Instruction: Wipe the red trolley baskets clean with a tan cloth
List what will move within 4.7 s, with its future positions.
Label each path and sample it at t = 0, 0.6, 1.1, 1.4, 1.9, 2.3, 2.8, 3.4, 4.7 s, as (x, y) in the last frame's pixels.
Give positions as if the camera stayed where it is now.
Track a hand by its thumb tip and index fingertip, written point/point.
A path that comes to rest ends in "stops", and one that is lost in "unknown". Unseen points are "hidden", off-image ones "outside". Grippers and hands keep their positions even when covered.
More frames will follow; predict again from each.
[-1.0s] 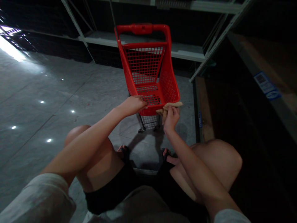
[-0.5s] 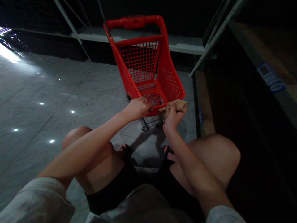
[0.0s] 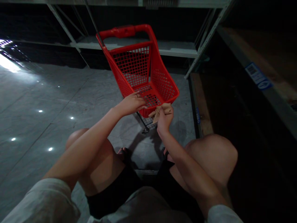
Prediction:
red shopping trolley: (141, 74) (138, 73) (137, 75) (136, 76) (131, 80) (124, 84) (118, 87) (120, 87) (134, 94)
tan cloth: (160, 112) (159, 115) (150, 125) (166, 116) (165, 115) (165, 115) (168, 104) (157, 110) (164, 120)
left hand: (146, 108)/(144, 106) (147, 108)/(148, 108) (149, 109)/(147, 107) (157, 111)/(158, 110) (140, 96)/(143, 94) (141, 99)/(144, 99) (143, 101)/(145, 101) (145, 104)/(147, 102) (148, 105)/(143, 107)
right hand: (160, 108)/(163, 106) (161, 113)/(164, 109) (153, 120)/(156, 117) (165, 117)/(169, 115) (170, 112)/(173, 111) (158, 118)/(159, 116) (160, 113)/(159, 110) (153, 116)/(150, 111) (163, 121)/(157, 121)

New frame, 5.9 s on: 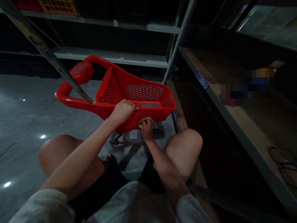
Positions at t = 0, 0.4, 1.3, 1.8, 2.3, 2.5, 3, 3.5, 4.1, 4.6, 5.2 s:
red shopping trolley: (124, 99) (123, 99) (126, 98) (124, 98) (123, 98) (121, 98) (116, 98) (115, 98) (112, 98) (113, 97) (119, 99)
tan cloth: (145, 122) (145, 107) (148, 120) (149, 123) (145, 110) (137, 127) (127, 115) (120, 111) (107, 113) (112, 128) (120, 127)
left hand: (136, 109)/(134, 109) (134, 108)/(133, 109) (138, 108)/(134, 109) (137, 107)/(133, 109) (133, 106)/(131, 107) (117, 104)/(113, 107) (111, 105)/(109, 106) (110, 106)/(112, 105) (74, 96)/(78, 99) (80, 98)/(84, 98) (98, 102)/(99, 102)
right hand: (144, 124)/(141, 122) (142, 113)/(140, 112) (145, 123)/(142, 122) (150, 123)/(147, 122) (141, 116)/(139, 116) (138, 127)/(134, 129) (121, 120)/(120, 122) (119, 114)/(116, 113) (107, 115)/(104, 114) (112, 129)/(110, 132) (119, 128)/(116, 130)

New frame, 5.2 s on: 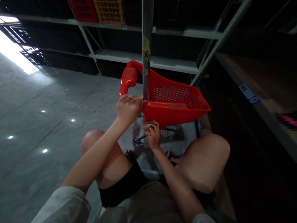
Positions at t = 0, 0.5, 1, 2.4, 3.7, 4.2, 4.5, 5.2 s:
red shopping trolley: (161, 100) (173, 94) (173, 98) (176, 104) (170, 106) (175, 103) (175, 105) (178, 102)
tan cloth: (150, 126) (174, 122) (239, 57) hidden (221, 121) (202, 109) (219, 115) (191, 110)
left hand: (144, 100)/(143, 101) (169, 110)/(162, 108) (188, 109)/(178, 111) (191, 108)/(184, 109) (152, 93)/(149, 100) (161, 99)/(157, 105) (161, 98)/(157, 104) (164, 101)/(161, 107)
right hand: (149, 127)/(146, 129) (179, 108)/(185, 100) (249, 37)/(266, 18) unknown

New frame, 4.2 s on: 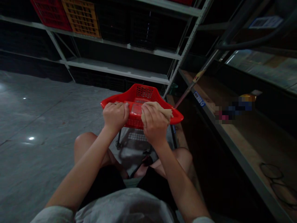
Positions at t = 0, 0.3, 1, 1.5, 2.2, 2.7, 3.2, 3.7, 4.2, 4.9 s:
tan cloth: (160, 111) (175, 115) (151, 112) (165, 117) (142, 116) (153, 117) (147, 106) (111, 110) (143, 125) (138, 114)
left hand: (127, 104)/(127, 110) (128, 103)/(127, 109) (130, 105)/(130, 111) (139, 108)/(140, 98) (124, 119)/(134, 108) (150, 120)/(150, 110) (158, 120)/(156, 109) (115, 111)/(116, 106) (136, 116)/(142, 118) (132, 107)/(137, 110)
right hand: (145, 117)/(141, 107) (180, 112)/(175, 110) (138, 115)/(133, 105) (162, 120)/(162, 108) (149, 126)/(156, 104) (153, 129)/(164, 102) (159, 108)/(154, 103) (158, 107)/(153, 106) (147, 107)/(143, 107) (148, 110)/(149, 116)

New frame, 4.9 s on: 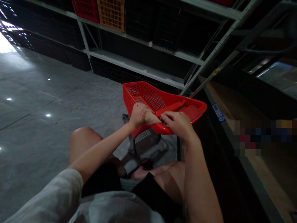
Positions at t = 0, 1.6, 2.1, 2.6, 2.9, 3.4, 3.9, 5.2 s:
red shopping trolley: (158, 108) (156, 113) (158, 108) (155, 108) (153, 109) (151, 108) (151, 109) (154, 113)
tan cloth: (150, 116) (130, 104) (135, 105) (125, 102) (138, 112) hidden hidden hidden
left hand: (146, 107)/(148, 111) (130, 104)/(131, 100) (139, 112)/(137, 105) (130, 108)/(130, 103) (141, 118)/(137, 110) unknown
right hand: (162, 114)/(162, 121) (160, 120)/(157, 121) (140, 108)/(136, 108) (139, 109)/(135, 108) (140, 112)/(137, 109) (140, 118)/(135, 111) (141, 117)/(134, 111) (163, 125)/(157, 123)

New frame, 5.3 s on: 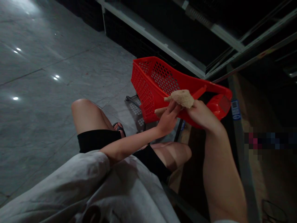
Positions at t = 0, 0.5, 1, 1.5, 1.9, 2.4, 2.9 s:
red shopping trolley: (174, 92) (174, 91) (176, 90) (174, 88) (165, 81) (158, 77) (158, 79)
tan cloth: (180, 100) (143, 109) (146, 103) (176, 97) (170, 90) (169, 96) (201, 95)
left hand: (170, 114)/(175, 104) (150, 118)/(148, 107) (149, 112)/(149, 103) (170, 113)/(181, 102) (167, 92)/(171, 87) (177, 88)/(175, 92) (176, 90)/(169, 95)
right hand: (181, 105)/(172, 103) (186, 104)/(177, 101) (186, 104)/(176, 100) (183, 102)/(171, 99) (181, 92)/(174, 92) (171, 93)/(177, 79) (190, 99)/(190, 93)

